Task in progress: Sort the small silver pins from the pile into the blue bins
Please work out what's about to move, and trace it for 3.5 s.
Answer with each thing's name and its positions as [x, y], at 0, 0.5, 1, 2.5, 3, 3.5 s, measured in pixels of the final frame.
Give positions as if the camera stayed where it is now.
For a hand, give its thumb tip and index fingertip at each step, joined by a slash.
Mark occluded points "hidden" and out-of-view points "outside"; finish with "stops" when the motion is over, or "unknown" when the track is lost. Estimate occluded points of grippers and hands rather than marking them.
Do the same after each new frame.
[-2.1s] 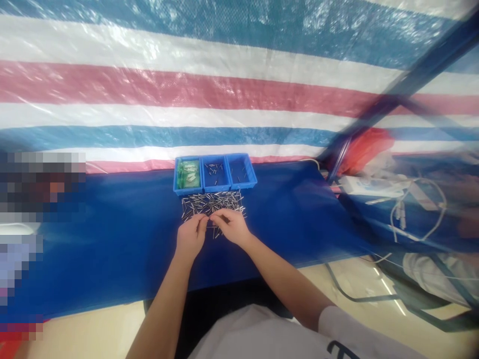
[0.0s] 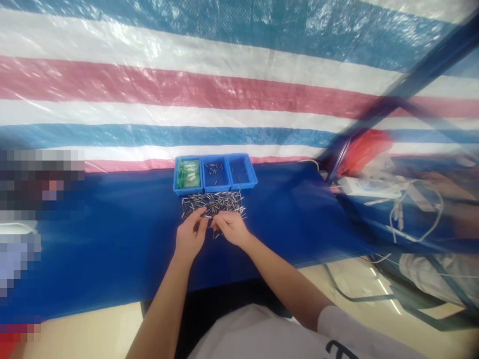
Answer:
small silver pin: [210, 217] [211, 213] [211, 215] [212, 211] [213, 213] [214, 202]
right hand: [215, 216]/[212, 228] [213, 216]/[211, 213] [215, 213]/[212, 219] [216, 212]/[216, 209] [215, 211]/[218, 212] [222, 205]/[221, 198]

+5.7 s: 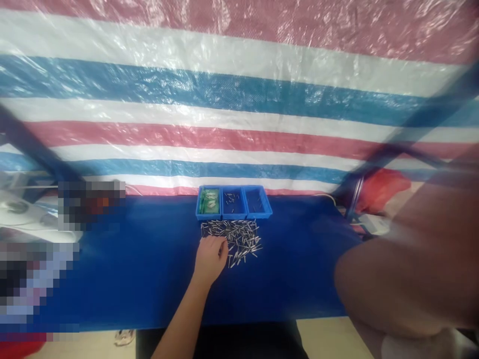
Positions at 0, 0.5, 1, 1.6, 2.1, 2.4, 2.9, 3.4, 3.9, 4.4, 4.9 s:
left hand: [223, 243]/[225, 242] [223, 243]/[225, 242] [222, 242]/[224, 240] [213, 238]/[214, 233] [217, 238]/[220, 235] [217, 239]/[219, 236] [220, 243]/[223, 237] [222, 243]/[225, 239] [219, 241]/[224, 237] stops

